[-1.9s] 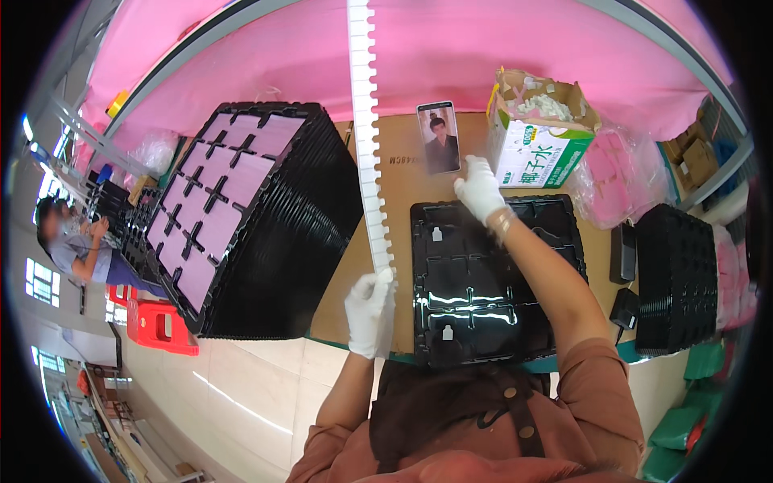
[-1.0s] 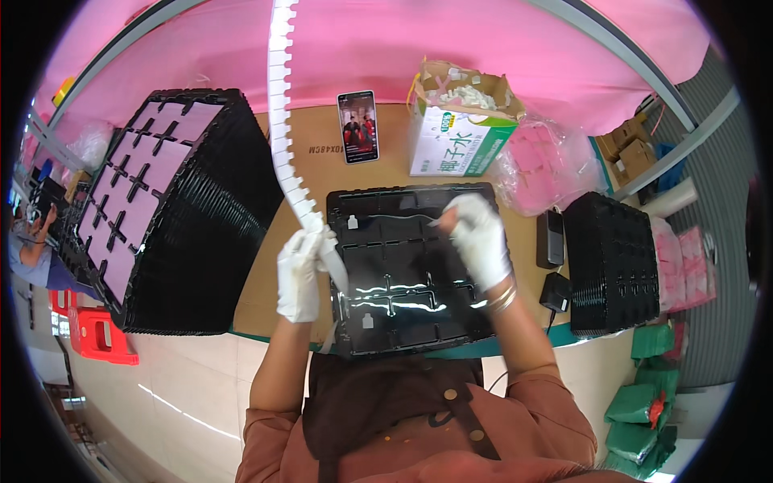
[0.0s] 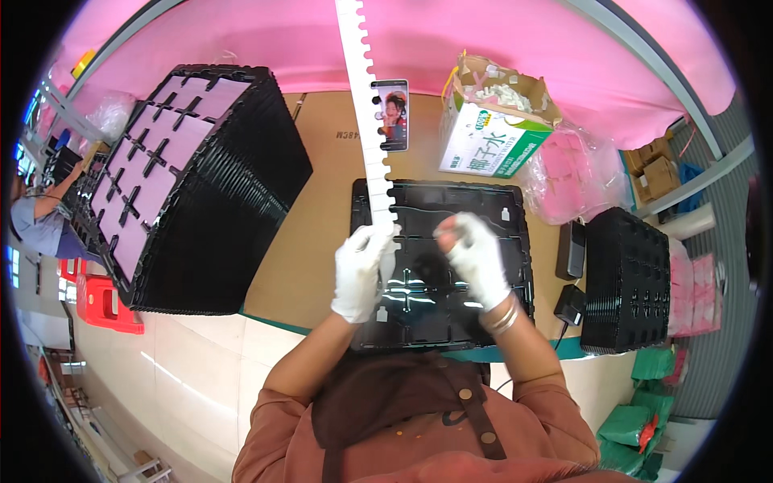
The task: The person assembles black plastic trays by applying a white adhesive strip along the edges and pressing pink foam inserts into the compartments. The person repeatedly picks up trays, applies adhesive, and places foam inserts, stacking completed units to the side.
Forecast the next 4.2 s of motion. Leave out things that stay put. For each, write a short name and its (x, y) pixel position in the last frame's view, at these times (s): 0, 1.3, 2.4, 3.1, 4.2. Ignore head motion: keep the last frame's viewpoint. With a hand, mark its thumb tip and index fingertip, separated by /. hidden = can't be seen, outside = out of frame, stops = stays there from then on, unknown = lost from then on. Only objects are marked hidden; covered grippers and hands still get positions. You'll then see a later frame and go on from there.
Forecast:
long white adhesive tab strip: (366, 115) (319, 113) (316, 135) (308, 148) (311, 155)
left hand: (386, 232)/(394, 233) (340, 229)/(350, 228) (338, 253)/(347, 250) (357, 273)/(359, 269) (357, 272)/(360, 270)
right hand: (442, 233)/(448, 227) (521, 310)/(518, 308) (519, 311)/(517, 306) (517, 315)/(518, 310) (518, 328)/(518, 323)

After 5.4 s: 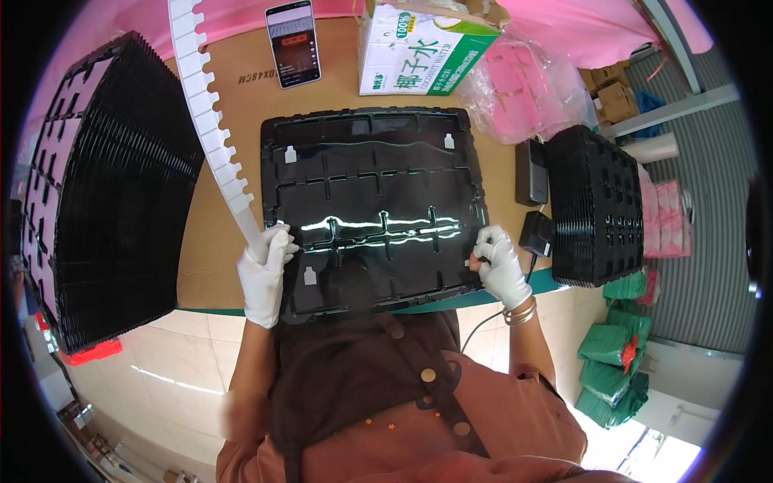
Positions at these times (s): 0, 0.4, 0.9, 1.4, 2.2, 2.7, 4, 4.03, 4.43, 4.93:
long white adhesive tab strip: (205, 115) (208, 115) (211, 91) (214, 94) (217, 98) (222, 98) (236, 99) (236, 98) (237, 98) (249, 84)
small white adhesive tab: (449, 141) (449, 141) (449, 141) (449, 141) (447, 145) (447, 144) (446, 144) (447, 144) (450, 96) hidden
small white adhesive tab: (469, 262) (492, 237) outside hidden hidden hidden hidden hidden hidden hidden
right hand: (479, 264)/(480, 258) (506, 236)/(503, 231) (503, 11)/(495, 5) (465, 144)/(453, 137) (457, 148)/(457, 143) (457, 148)/(460, 142) (454, 143)/(464, 145) (454, 144)/(464, 145) (464, 105)/(459, 107) (394, 42)/(379, 38)

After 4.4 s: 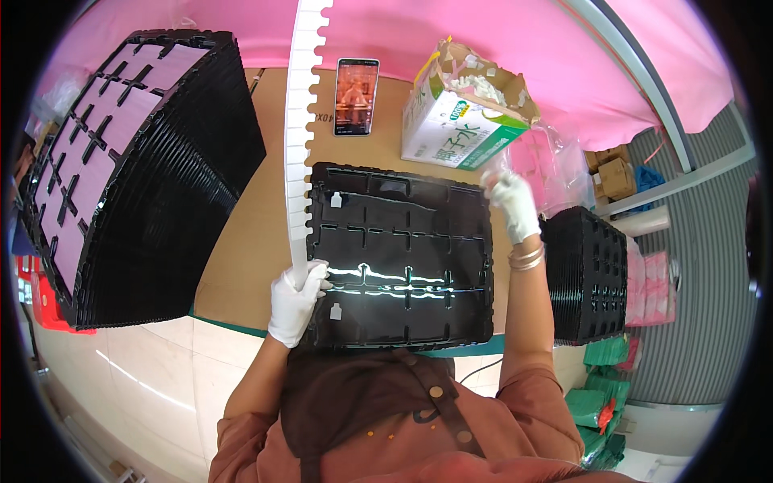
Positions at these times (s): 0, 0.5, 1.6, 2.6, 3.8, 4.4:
long white adhesive tab strip: (298, 133) (311, 122) (331, 120) (328, 133) (301, 120) (284, 105)
left hand: (321, 269)/(324, 265) (324, 266)/(328, 264) (324, 267)/(331, 265) (323, 267)/(331, 264) (307, 265)/(315, 263) (247, 269)/(234, 245)
right hand: (489, 182)/(484, 183) (449, 121)/(437, 114) (358, 196)/(351, 198) (356, 313)/(351, 308) (559, 83)/(550, 68) (508, 197)/(510, 189)

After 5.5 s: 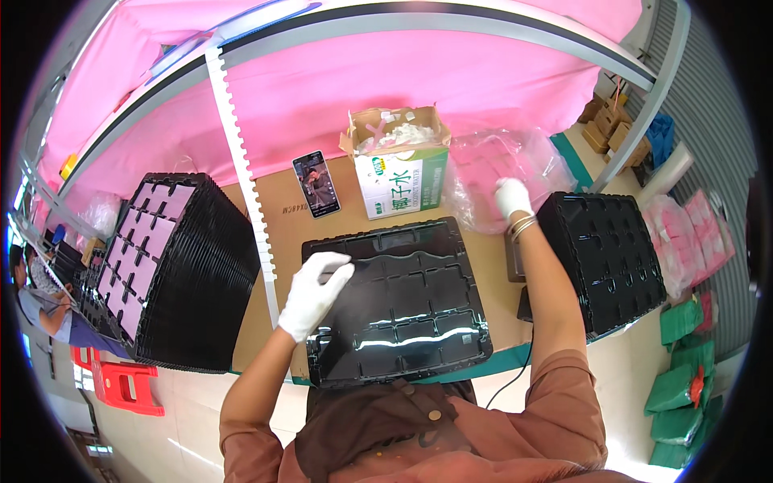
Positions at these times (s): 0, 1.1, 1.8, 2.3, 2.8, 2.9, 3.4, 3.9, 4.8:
pink slotted foam sheet: (490, 173) (362, 307) (335, 310) (338, 309) (338, 310) (337, 310) (369, 302) (377, 304) (381, 299)
left hand: (349, 273)/(346, 261) (308, 304)/(309, 301) (320, 314)/(300, 290) (317, 311)/(299, 288) (313, 313)/(298, 293) (313, 312)/(297, 293) (341, 304)/(325, 281) (316, 290)/(318, 289) (318, 286)/(321, 283)
right hand: (498, 189)/(496, 189) (456, 262)/(460, 261) (355, 329)/(359, 284) (400, 301)/(392, 282) (380, 279)/(385, 267) (384, 277)/(381, 266) (422, 272)/(444, 240) (440, 288)/(456, 255) (457, 286)/(462, 260)

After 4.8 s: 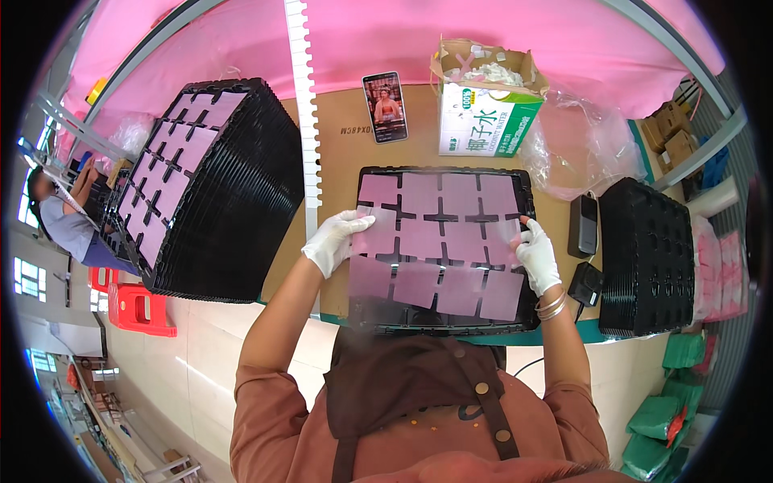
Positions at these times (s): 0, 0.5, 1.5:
left hand: (371, 218)/(374, 215) (365, 212)/(358, 215) (374, 230)/(364, 233)
right hand: (513, 244)/(522, 218) (506, 282)/(521, 248) (521, 281)/(532, 250)

